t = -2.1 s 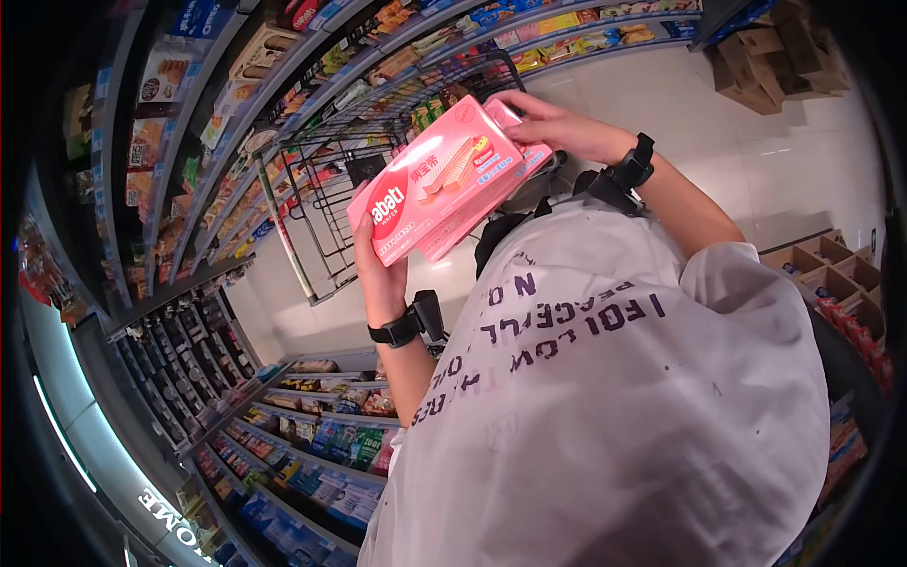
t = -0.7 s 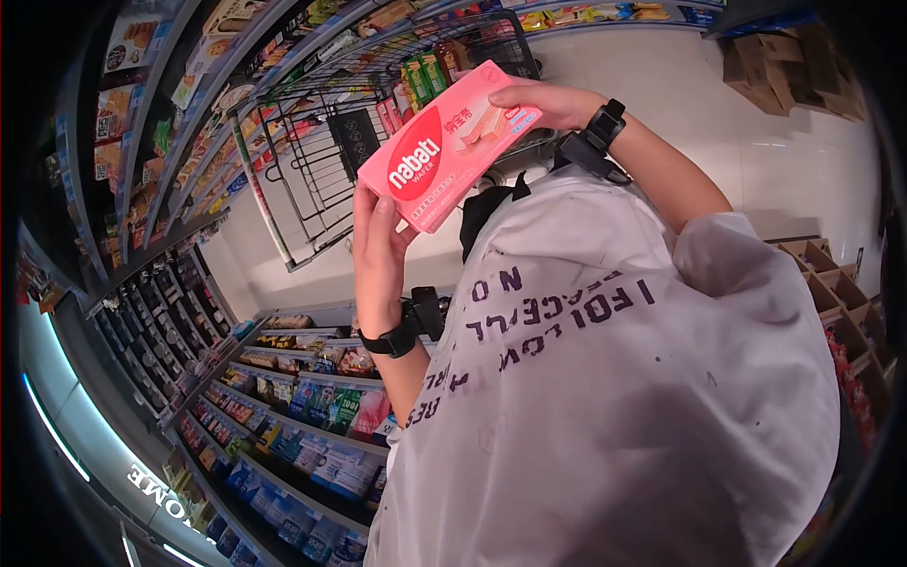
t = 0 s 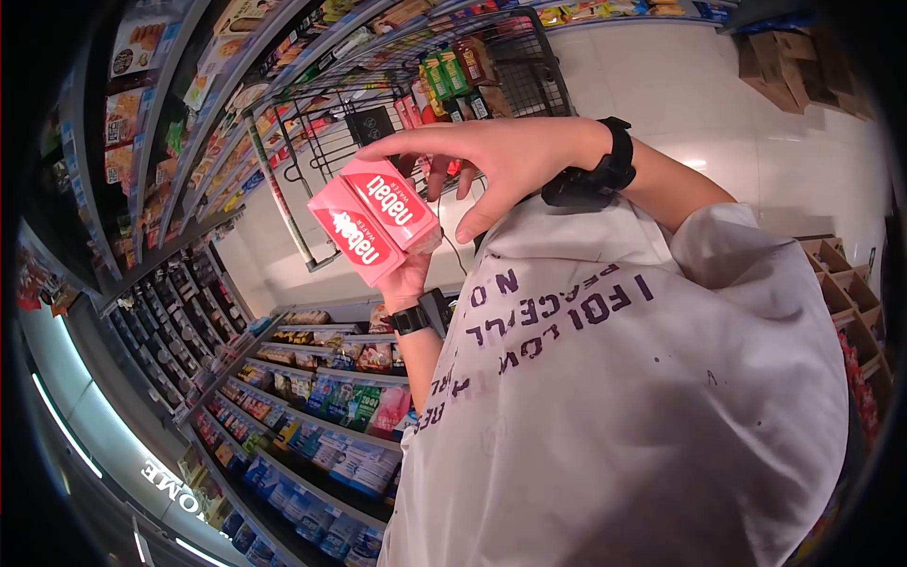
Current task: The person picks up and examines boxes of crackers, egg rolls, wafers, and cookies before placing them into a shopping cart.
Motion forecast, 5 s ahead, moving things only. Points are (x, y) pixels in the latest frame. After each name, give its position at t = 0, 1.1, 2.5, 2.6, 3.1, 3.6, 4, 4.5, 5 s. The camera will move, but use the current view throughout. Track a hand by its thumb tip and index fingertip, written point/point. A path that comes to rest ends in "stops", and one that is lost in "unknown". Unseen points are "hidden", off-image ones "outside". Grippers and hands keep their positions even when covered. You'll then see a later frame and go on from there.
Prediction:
pink Nabati wafer box: (353, 235) (361, 207) (401, 218) (401, 216) (365, 249) (380, 264) (408, 165) (461, 155) (514, 143)
pink Nabati wafer box: (393, 198) (414, 193) (432, 155) (446, 119) (423, 188) (404, 205) (399, 97) (413, 138) (503, 153)
left hand: (359, 235)/(386, 206) (414, 211)/(474, 189) (401, 211)/(443, 182) (399, 213)/(444, 181) (414, 219)/(433, 199) (393, 258)/(415, 239) (362, 195)/(373, 183) (389, 140)/(385, 119) (487, 96)/(476, 97)
right hand: (469, 234)/(372, 158) (424, 211)/(368, 134) (464, 232)/(411, 105) (473, 199)/(431, 66) (476, 266)/(393, 131) (417, 231)/(376, 148) (383, 170)/(382, 131) (408, 115)/(419, 112) (487, 87)/(485, 97)

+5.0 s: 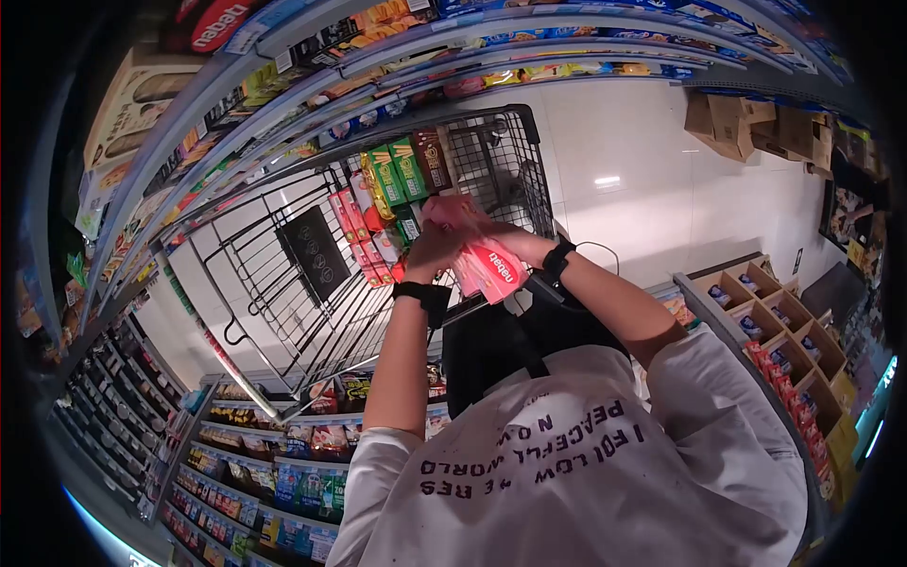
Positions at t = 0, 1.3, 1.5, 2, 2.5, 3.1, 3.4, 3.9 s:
pink Nabati wafer box: (479, 258) (463, 234) (486, 216) stops
pink Nabati wafer box: (468, 272) (480, 221) (566, 217) stops
wire shopping cart: (361, 241) (361, 241) (361, 241) (357, 241) (390, 248) (476, 257) stops
left hand: (467, 232)/(446, 219) (465, 229)/(465, 231) (386, 248)/(381, 240) (231, 352)/(218, 358) (271, 361)/(235, 366) unknown
right hand: (474, 230)/(464, 231) (482, 238)/(489, 228) (495, 263)/(501, 258) (492, 289)/(498, 282) (517, 294)/(519, 281) unknown

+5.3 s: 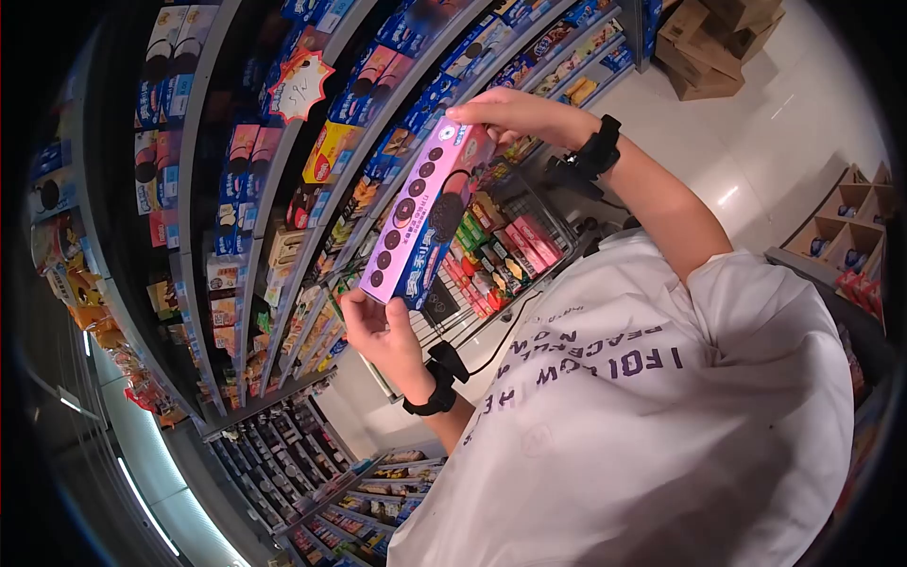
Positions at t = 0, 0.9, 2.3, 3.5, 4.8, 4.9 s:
blue and purple Oreo box: (425, 210) (461, 229) (443, 274) (447, 262) (515, 227) (521, 225)
left hand: (399, 296)/(371, 292) (521, 296)/(510, 287) (388, 335)/(414, 328) (452, 314)/(421, 297) (532, 248)/(526, 245) (531, 250)/(525, 241)
right hand: (453, 115)/(459, 138) (429, 154)/(395, 154) (438, 193)/(473, 213) (461, 210)/(464, 218) (530, 237)/(544, 229) (537, 237)/(551, 228)

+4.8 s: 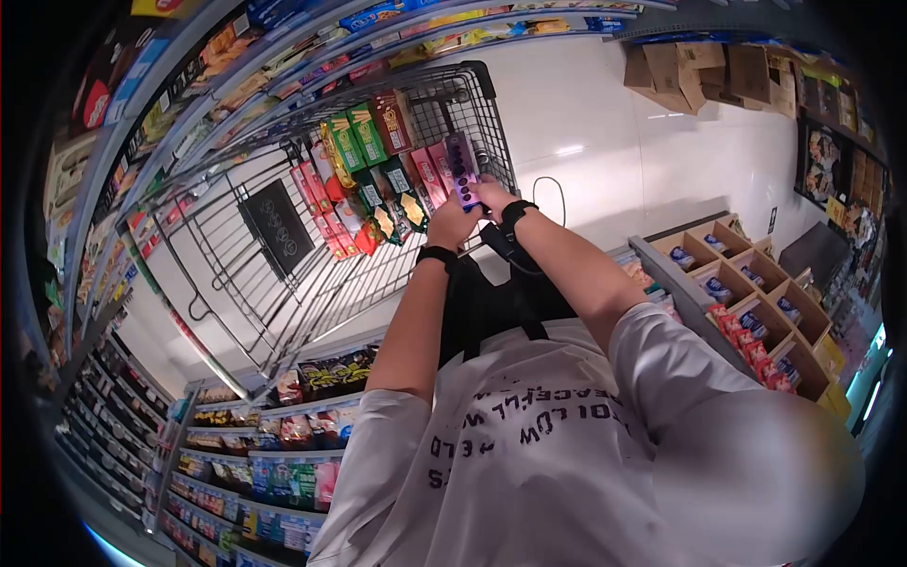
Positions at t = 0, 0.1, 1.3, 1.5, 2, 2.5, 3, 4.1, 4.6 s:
blue and purple Oreo box: (462, 170) (465, 168) (460, 157) (450, 213) (450, 213) (450, 213) (450, 213) (450, 213) hidden
left hand: (480, 208)/(461, 194) (477, 210)/(460, 189) (407, 200)/(407, 180) (323, 180)/(324, 150) unknown
right hand: (465, 183)/(477, 173) (465, 181)/(477, 171) (443, 182)/(446, 174) (426, 161)/(422, 156) unknown

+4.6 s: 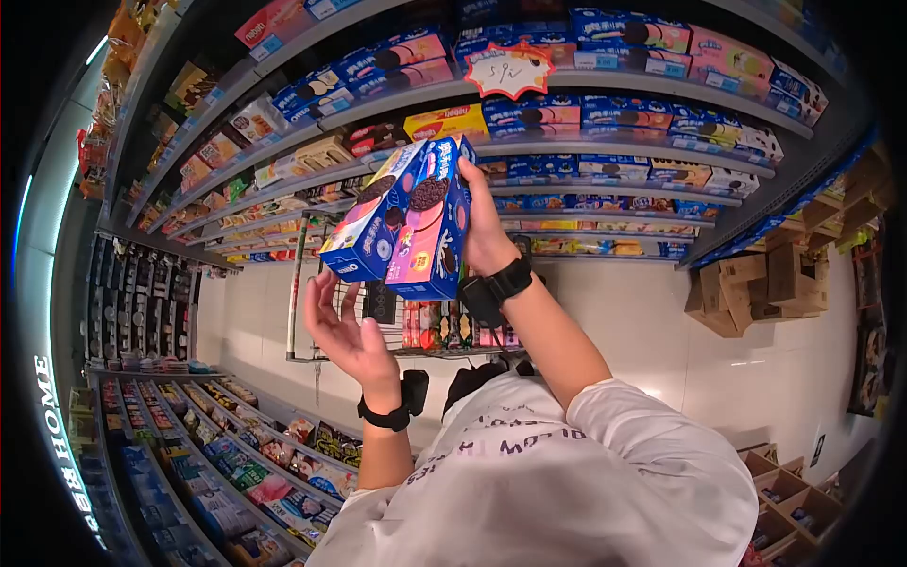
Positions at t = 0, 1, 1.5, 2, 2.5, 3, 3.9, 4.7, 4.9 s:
white Oreo box: (371, 213) (460, 300) (467, 303) (470, 329) (463, 317) (468, 306) (467, 319) (411, 375) (408, 378)
blue and pink Oreo box: (429, 220) (503, 307) (512, 308) (509, 319) (518, 329) (548, 300) (533, 315) (473, 346) (466, 344)
left hand: (363, 312)/(315, 273) (476, 354)/(461, 319) (493, 358)/(472, 319) (497, 358)/(487, 333) (492, 342)/(483, 325) (471, 330)/(479, 308) (463, 333)/(488, 310) (405, 384)/(427, 368) (395, 391)/(417, 366)
right hand: (459, 157)/(419, 160) (499, 305)/(491, 285) (532, 302)/(511, 291) (531, 307)/(510, 306) (533, 331)/(517, 311) (570, 298)/(553, 285) (556, 310)/(535, 311) (485, 353)/(468, 328) (467, 370)/(465, 317)

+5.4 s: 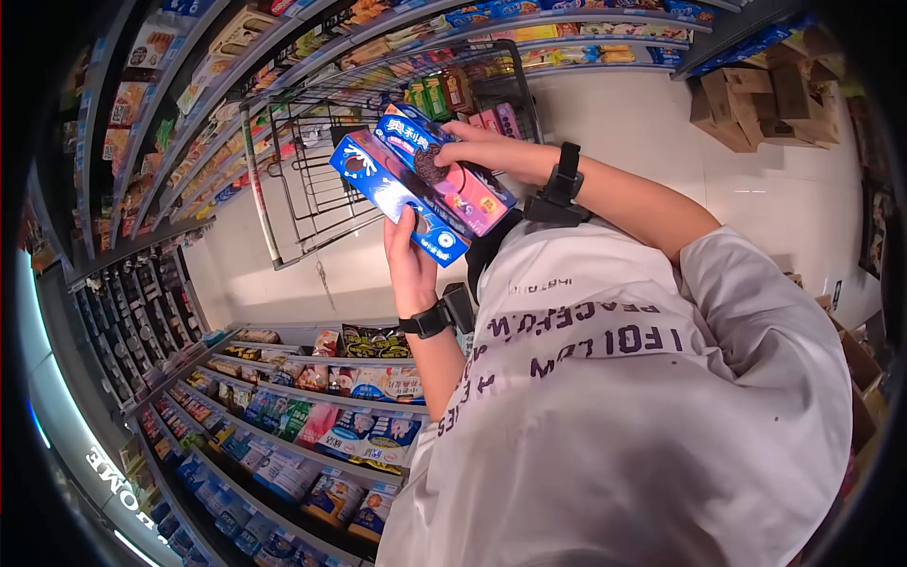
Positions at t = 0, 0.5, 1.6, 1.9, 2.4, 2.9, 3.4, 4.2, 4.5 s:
white Oreo box: (400, 198) (313, 199) (307, 170) (311, 150) (310, 142) (340, 169) (357, 144) (332, 165) (383, 138)
blue and pink Oreo box: (446, 167) (327, 180) (289, 194) (291, 197) (288, 211) (278, 214) (288, 208) (258, 244) (268, 234)
left hand: (404, 207)/(401, 186) (303, 208)/(321, 179) (274, 210)/(297, 176) (299, 221)/(295, 180) (307, 229)/(260, 199) (263, 225)/(283, 194) (271, 218)/(289, 185) (244, 267)/(255, 198) (254, 254)/(265, 191)
right hand: (436, 159)/(432, 142) (320, 191)/(329, 157) (311, 217)/(298, 123) (319, 195)/(304, 113) (348, 172)/(286, 126) (331, 187)/(327, 133) (338, 126)/(349, 142) (379, 177)/(316, 141) (384, 154)/(384, 122)

